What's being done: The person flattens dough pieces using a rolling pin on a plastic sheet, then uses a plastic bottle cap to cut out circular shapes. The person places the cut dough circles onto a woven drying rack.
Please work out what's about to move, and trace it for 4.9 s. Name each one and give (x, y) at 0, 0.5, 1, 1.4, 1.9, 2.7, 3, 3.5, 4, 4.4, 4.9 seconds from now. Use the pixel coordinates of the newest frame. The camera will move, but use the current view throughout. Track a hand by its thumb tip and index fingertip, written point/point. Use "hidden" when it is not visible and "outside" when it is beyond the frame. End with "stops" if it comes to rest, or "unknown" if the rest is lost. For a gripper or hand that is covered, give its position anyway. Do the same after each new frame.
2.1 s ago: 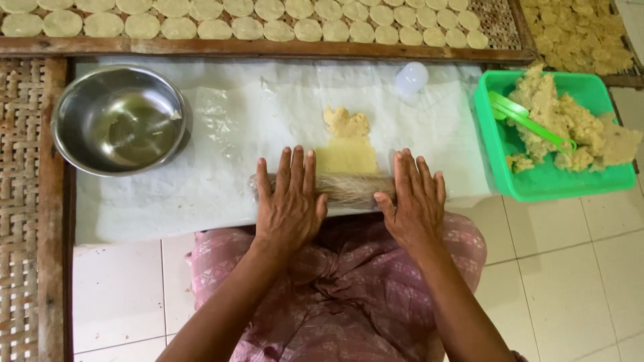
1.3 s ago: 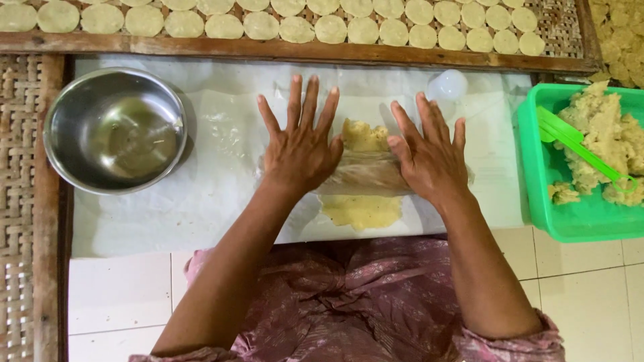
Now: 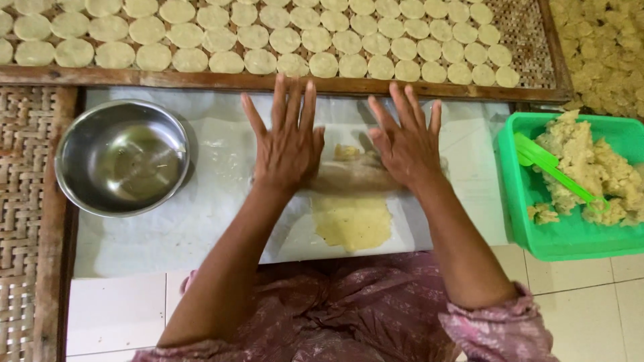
plastic-wrapped wooden rolling pin: (350, 176) (354, 209) (353, 238) (352, 229) (345, 208) (345, 189) (349, 219) (347, 219) (345, 225) (345, 230) (344, 236)
left hand: (323, 134)/(310, 90) (327, 191)/(314, 154) (329, 252)/(311, 205) (312, 242)/(313, 196) (324, 203)/(306, 152) (313, 162)/(299, 118) (326, 216)/(304, 170) (307, 191)/(302, 145) (307, 207)/(297, 165) (307, 212)/(295, 173) (306, 218)/(295, 176)
right hand: (372, 133)/(374, 102) (369, 189)/(373, 155) (374, 251)/(395, 198) (380, 253)/(380, 209) (373, 196)/(374, 161) (367, 168)/(368, 133) (382, 221)/(380, 179) (368, 185)/(369, 153) (368, 199)/(368, 166) (369, 202)/(368, 168) (371, 209)/(371, 174)

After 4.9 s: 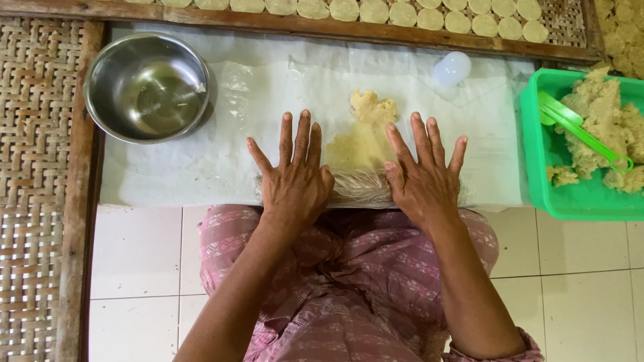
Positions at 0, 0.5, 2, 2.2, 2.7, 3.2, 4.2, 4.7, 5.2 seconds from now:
plastic-wrapped wooden rolling pin: (359, 188) (359, 195) (377, 126) (375, 137) (371, 155) (352, 150) (354, 130) (349, 174) (350, 157)
left hand: (324, 169)/(315, 127) (327, 179)/(316, 128) (352, 76)/(359, 22) (350, 105)/(343, 53) (331, 175)/(326, 124) (327, 162)/(314, 100) (316, 118)/(301, 75) (306, 192)/(299, 150) (323, 156)/(307, 104)
right hand: (388, 163)/(390, 129) (396, 186)/(399, 146) (412, 99)/(417, 66) (408, 122)/(415, 91) (405, 179)/(408, 134) (379, 158)/(389, 121) (384, 125)/(404, 87) (384, 211)/(405, 163) (389, 162)/(411, 125)

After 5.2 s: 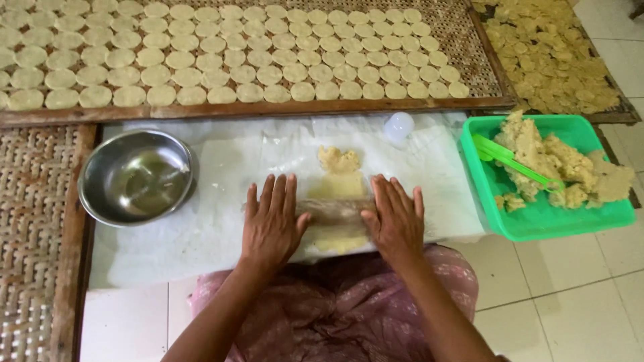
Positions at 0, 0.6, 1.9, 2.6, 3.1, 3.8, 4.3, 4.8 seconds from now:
plastic-wrapped wooden rolling pin: (333, 212) (336, 173) (341, 193) (337, 188) (342, 222) (457, 180) (450, 183) (450, 183)
translucent plastic bottle cap: (399, 127) (399, 127) (399, 127) (399, 127) (399, 127) (399, 127) (399, 127) (387, 143)
left hand: (310, 215)/(290, 175) (307, 133)/(296, 96) (310, 184)/(294, 155) (311, 170)/(297, 141) (297, 225)/(301, 207) (294, 229)/(309, 195) (251, 186)/(255, 159) (244, 162)/(240, 138)
right hand: (366, 211)/(377, 178) (357, 142)/(361, 114) (373, 178)/(377, 156) (362, 175)/(363, 142) (373, 226)/(376, 200) (455, 223)/(482, 191) (419, 152)/(425, 126) (384, 148)/(387, 124)

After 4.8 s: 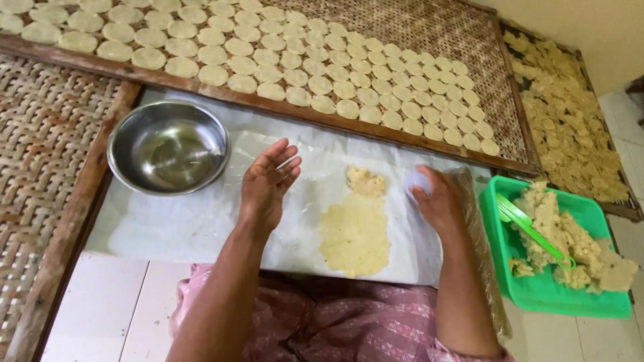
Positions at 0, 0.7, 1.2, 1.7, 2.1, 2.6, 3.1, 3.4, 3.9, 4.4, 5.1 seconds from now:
translucent plastic bottle cap: (418, 184) (339, 207) (336, 202) (339, 201) (340, 203) (351, 195) (377, 199) (370, 197) stops
left hand: (283, 166)/(284, 142) (295, 164)/(296, 141) (298, 167)/(303, 143) (299, 167)/(304, 145) (302, 168)/(307, 146) (302, 166)/(305, 144) (294, 160)/(295, 138) (296, 158)/(297, 137) (298, 158)/(299, 138) (300, 162)/(302, 142) (300, 163)/(302, 144)
right hand: (413, 188)/(421, 166) (344, 223)/(338, 189) (342, 220)/(336, 188) (344, 219)/(337, 189) (343, 221)/(338, 190) (358, 216)/(356, 180) (380, 213)/(381, 180) (373, 212)/(370, 181) stops

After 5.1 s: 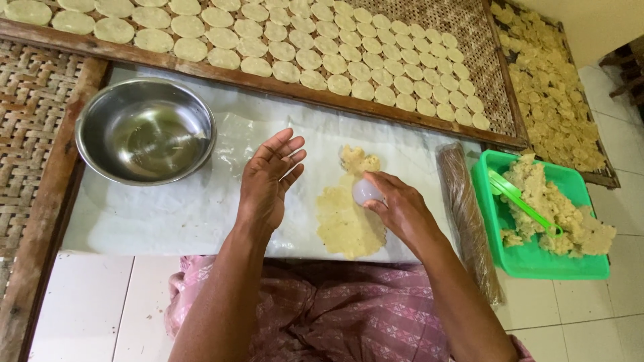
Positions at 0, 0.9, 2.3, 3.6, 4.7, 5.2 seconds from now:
translucent plastic bottle cap: (366, 192) (366, 193) (338, 222) (342, 221) (366, 218) (366, 217)
right hand: (364, 206)/(365, 172) (367, 206)/(361, 174) (341, 241)/(330, 211) (344, 235)/(339, 200) (367, 233)/(360, 199) (368, 229)/(360, 197)

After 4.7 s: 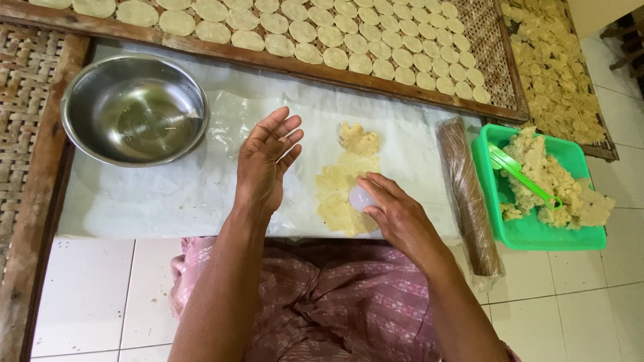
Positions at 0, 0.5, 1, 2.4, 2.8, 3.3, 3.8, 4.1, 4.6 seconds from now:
translucent plastic bottle cap: (362, 197) (362, 195) (364, 198) (400, 213) (372, 227) (367, 223) stops
left hand: (285, 137)/(286, 112) (287, 138)/(286, 114) (289, 141)/(289, 117) (334, 255)/(347, 250) (337, 257)/(344, 245) (341, 256)/(348, 244) stops
right hand: (364, 212)/(356, 177) (364, 208)/(357, 176) (366, 212)/(355, 182) (405, 227)/(407, 193) (374, 240)/(371, 205) (369, 237)/(365, 202) stops

